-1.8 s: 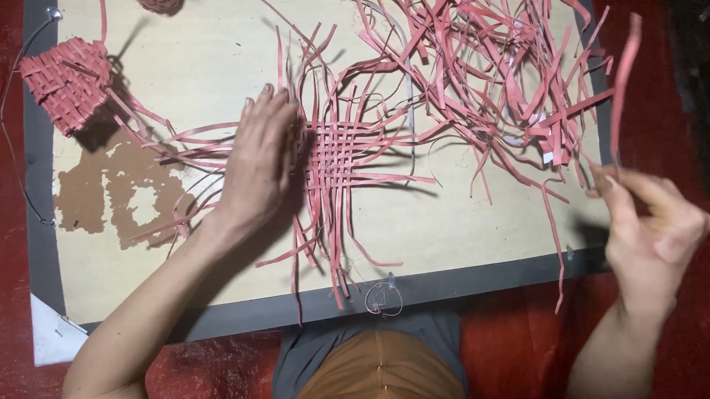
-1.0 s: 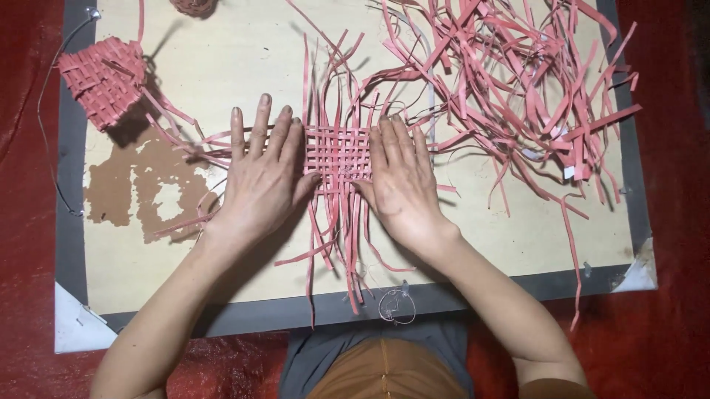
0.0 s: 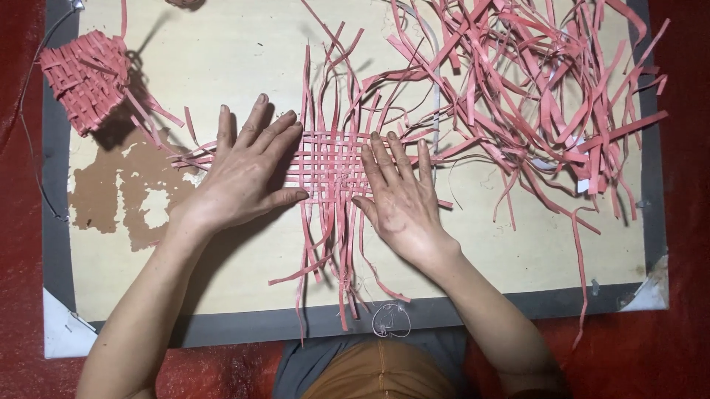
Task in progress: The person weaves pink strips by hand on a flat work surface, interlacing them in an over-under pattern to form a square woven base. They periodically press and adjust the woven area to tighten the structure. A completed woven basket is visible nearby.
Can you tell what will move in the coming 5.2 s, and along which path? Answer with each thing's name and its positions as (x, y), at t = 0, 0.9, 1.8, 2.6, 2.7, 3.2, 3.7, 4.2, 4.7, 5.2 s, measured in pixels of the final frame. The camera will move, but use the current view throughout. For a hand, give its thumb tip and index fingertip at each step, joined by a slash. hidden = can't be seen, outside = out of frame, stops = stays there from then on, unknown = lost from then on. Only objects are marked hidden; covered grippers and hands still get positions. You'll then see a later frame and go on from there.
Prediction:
left hand: (312, 202)/(297, 132) (314, 202)/(303, 136) (316, 203)/(303, 136) (308, 204)/(326, 141) (309, 203)/(327, 140) (306, 199)/(329, 129) (306, 197)/(338, 126) (306, 194)/(334, 133) (303, 194)/(332, 135) (213, 268)/(275, 235)
right hand: (354, 201)/(363, 152) (352, 201)/(363, 152) (354, 196)/(369, 147) (353, 197)/(373, 142) (354, 197)/(372, 142) (353, 195)/(369, 141) (355, 197)/(366, 138) (355, 196)/(366, 139) (355, 194)/(367, 140) (395, 226)/(387, 210)

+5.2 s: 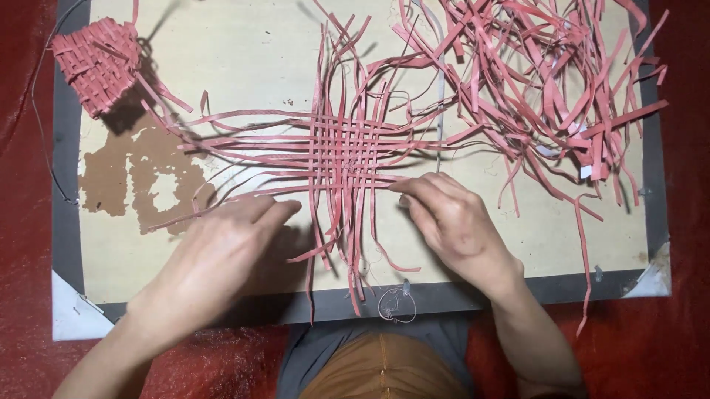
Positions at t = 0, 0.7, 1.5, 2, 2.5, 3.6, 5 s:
pile of loose pink strips: (538, 80) (538, 80) (548, 60) (546, 46) (549, 39) (562, 33) (535, 33)
left hand: (225, 242)/(286, 210) (302, 192)/(299, 154) (245, 170)/(256, 155) (237, 177)/(240, 158) (224, 169)/(228, 153) (225, 166)/(231, 158) (214, 166)/(222, 156)
right hand: (403, 202)/(395, 186) (505, 163)/(495, 150) (459, 74)/(476, 41) (457, 45)/(458, 25) (461, 14)/outside (541, 228)/(546, 235) (570, 2)/(581, 7)

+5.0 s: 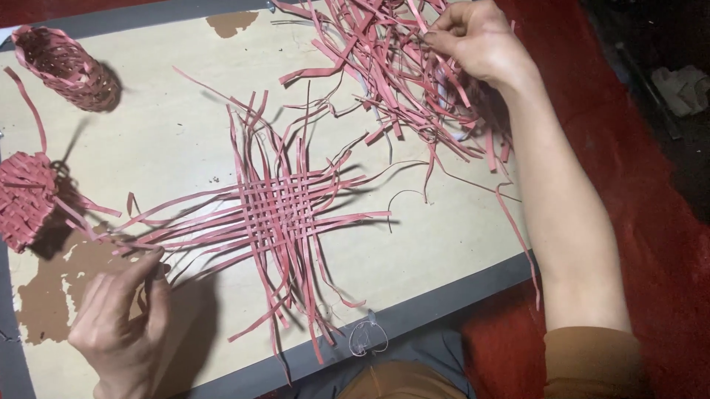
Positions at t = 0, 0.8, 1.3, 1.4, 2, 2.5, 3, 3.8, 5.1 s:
pile of loose pink strips: (410, 67) (410, 65) (420, 72) (420, 72) (420, 72) (420, 72) (420, 72) (420, 72) (411, 52)
tangled pair of pink strips: hidden (420, 2) (438, 32) (443, 40) (487, 112) (433, 194) (409, 181) hidden hidden
left hand: (150, 266)/(154, 256) (161, 267)/(163, 254) (157, 262)/(162, 256) (167, 249)/(176, 243) (356, 185)/(361, 168) (176, 273)/(233, 245) (211, 194)/(252, 196) outside (394, 82)/(408, 95)
right hand: (423, 41)/(432, 44) outside (529, 12)/(561, 16) (537, 10)/(567, 26) (694, 76)/(655, 129) (658, 159)/(613, 165) (589, 212)/(562, 200) (521, 65)/(515, 60) (441, 56)/(450, 64)

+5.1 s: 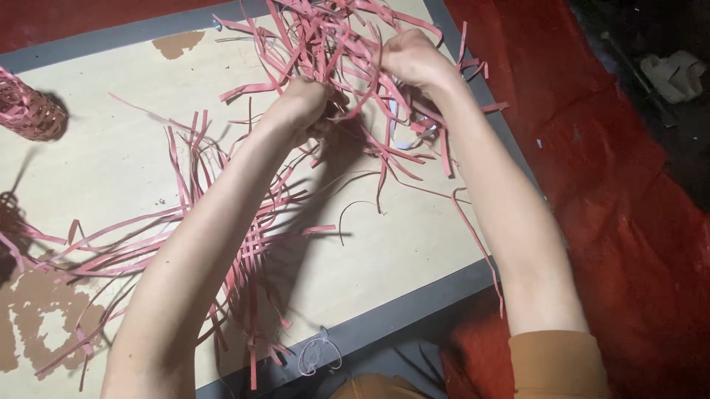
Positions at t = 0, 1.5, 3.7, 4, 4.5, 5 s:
pile of loose pink strips: (344, 61) (337, 77) (294, 164) stops
long pink weaving strip: hidden hidden (56, 335) (67, 330) outside (100, 324)
left hand: (329, 92)/(343, 105) (271, 52)/(266, 32) outside outside outside outside
right hand: (378, 63)/(385, 71) (380, 34)/(376, 45) (292, 247)/(274, 244) (290, 257)/(294, 257) outside (261, 271)/(260, 267)

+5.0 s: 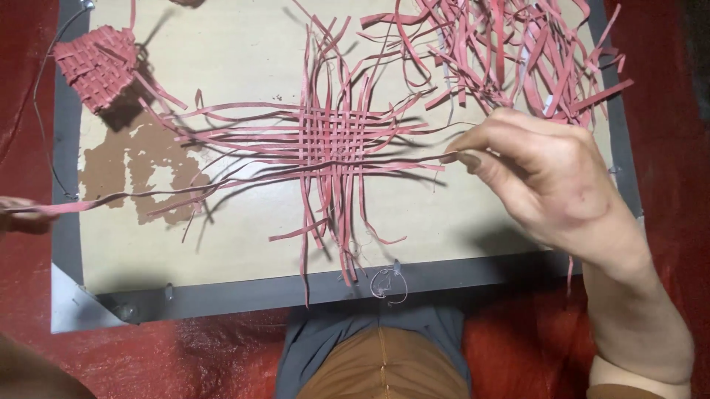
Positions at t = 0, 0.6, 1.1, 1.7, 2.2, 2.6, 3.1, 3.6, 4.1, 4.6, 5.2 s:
long pink weaving strip: (227, 185) (256, 110) (306, 182) (309, 269) (296, 192) (240, 172) (265, 149) (264, 148) (281, 166) (245, 39) (291, 78)
left hand: (68, 219)/(53, 225) (135, 210)/(119, 175) (135, 240)/(168, 219) (82, 273)/(106, 227) (120, 228)/(153, 209) (178, 207)/(186, 177) (126, 192)/(152, 175) (54, 173)/(99, 168) (152, 201)/(177, 154) (175, 104)/(192, 85) (262, 95)/(279, 92)
right hand: (462, 157)/(453, 156) (416, 161)/(408, 156) (484, 147)/(476, 133) (560, 237)/(537, 228) (482, 173)/(451, 165) (401, 159)/(377, 147) (437, 129)/(409, 127) (497, 121)/(470, 118) (458, 122)/(437, 122) (375, 107)/(368, 65) (346, 151)/(337, 133)

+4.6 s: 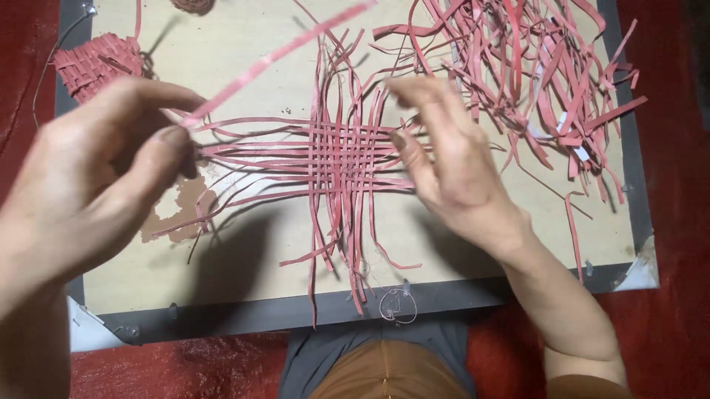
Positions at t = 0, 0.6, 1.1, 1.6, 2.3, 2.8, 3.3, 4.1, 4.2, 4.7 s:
long pink weaving strip: (261, 64) (304, 98) (341, 96) (358, 111) (375, 102) (370, 54) (371, 116) (378, 83) (543, 90) (514, 152)
left hand: (186, 133)/(203, 112) (274, 116)/(291, 112) (311, 104)/(336, 95) (339, 112)/(353, 113) (362, 107)/(368, 101) (348, 50)/(347, 53) (293, 120)/(304, 112) (335, 95)/(340, 56) (308, 88)/(307, 58) (305, 112)/(300, 108)
right hand: (395, 136)/(388, 92) (358, 171)/(348, 151) (328, 219)/(334, 173) (327, 213)/(323, 172) (327, 212)/(327, 177) (399, 149)/(390, 138) (478, 115)/(478, 108) (393, 96)/(382, 81) (376, 97)/(366, 87) (343, 119)/(332, 114)

